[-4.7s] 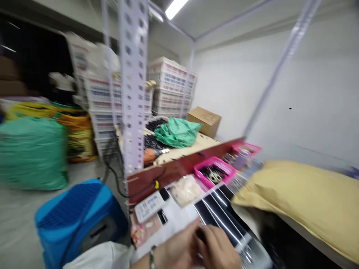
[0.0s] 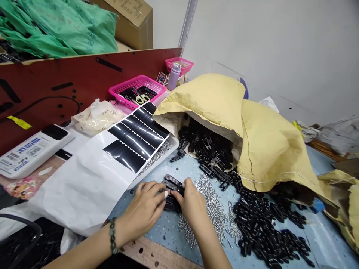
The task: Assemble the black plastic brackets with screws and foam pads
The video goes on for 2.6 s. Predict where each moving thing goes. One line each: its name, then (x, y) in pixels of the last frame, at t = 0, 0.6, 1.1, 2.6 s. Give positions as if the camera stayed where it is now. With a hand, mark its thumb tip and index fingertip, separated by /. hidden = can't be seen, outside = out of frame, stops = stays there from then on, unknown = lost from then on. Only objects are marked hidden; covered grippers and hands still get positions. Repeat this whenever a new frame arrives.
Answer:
left hand: (162, 201)/(171, 194) (160, 192)/(170, 178) (161, 200)/(170, 186) (152, 191)/(168, 177)
right hand: (177, 192)/(183, 187) (173, 190)/(169, 183) unknown

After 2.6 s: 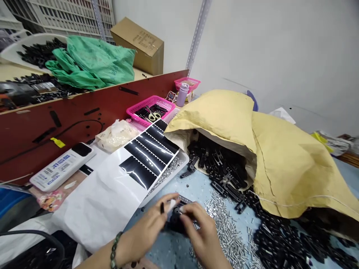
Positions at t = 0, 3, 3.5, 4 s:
bunch of black plastic brackets: (178, 214) hidden hidden (172, 236)
strip of black foam pads: (162, 208) hidden hidden (159, 220)

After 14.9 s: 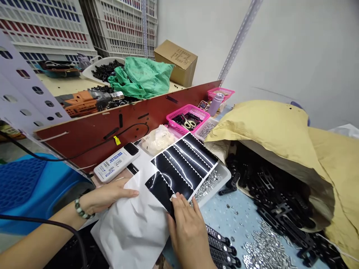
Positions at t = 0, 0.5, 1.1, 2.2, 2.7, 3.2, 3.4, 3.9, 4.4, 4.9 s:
white backing sheet of black foam pads: (153, 198) (151, 202) (150, 199) (159, 188) stops
strip of black foam pads: hidden (169, 201) (164, 193) (192, 245) outside outside outside (210, 267) outside hidden
left hand: (140, 192)/(149, 186) (143, 188)/(146, 174) (141, 187)/(143, 166) (200, 251)/(203, 223) outside/(211, 266) outside/(214, 263) outside/(212, 262) outside/(224, 256) outside/(214, 261) outside/(219, 261)
right hand: (172, 212)/(171, 198) (167, 212)/(171, 201) (176, 200)/(174, 199) (214, 255)/(212, 235) (231, 260)/outside (228, 261)/outside (226, 262)/outside outside/(221, 268) (228, 252)/(225, 251) (226, 251)/(223, 254)

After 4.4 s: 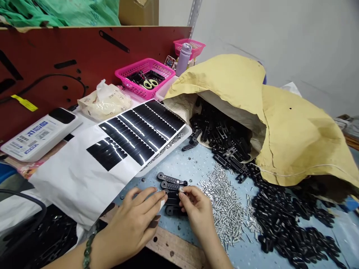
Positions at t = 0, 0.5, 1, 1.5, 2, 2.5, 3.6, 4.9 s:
bunch of black plastic brackets: (173, 194) (173, 194) (173, 194) (173, 194) (173, 194) (173, 194) (173, 194) (182, 204)
left hand: (152, 213)/(168, 201) (158, 213)/(172, 200) (155, 207)/(176, 188) (152, 204)/(167, 189) (159, 204)/(170, 190) (155, 208)/(165, 191) (156, 202)/(165, 182) (171, 212)/(183, 185)
right hand: (180, 192)/(179, 192) (179, 192)/(178, 194) (171, 204)/(167, 191) (178, 184)/(176, 187) (179, 185)/(180, 180) (165, 207)/(164, 204) (173, 178)/(172, 183) (187, 210)/(183, 197)

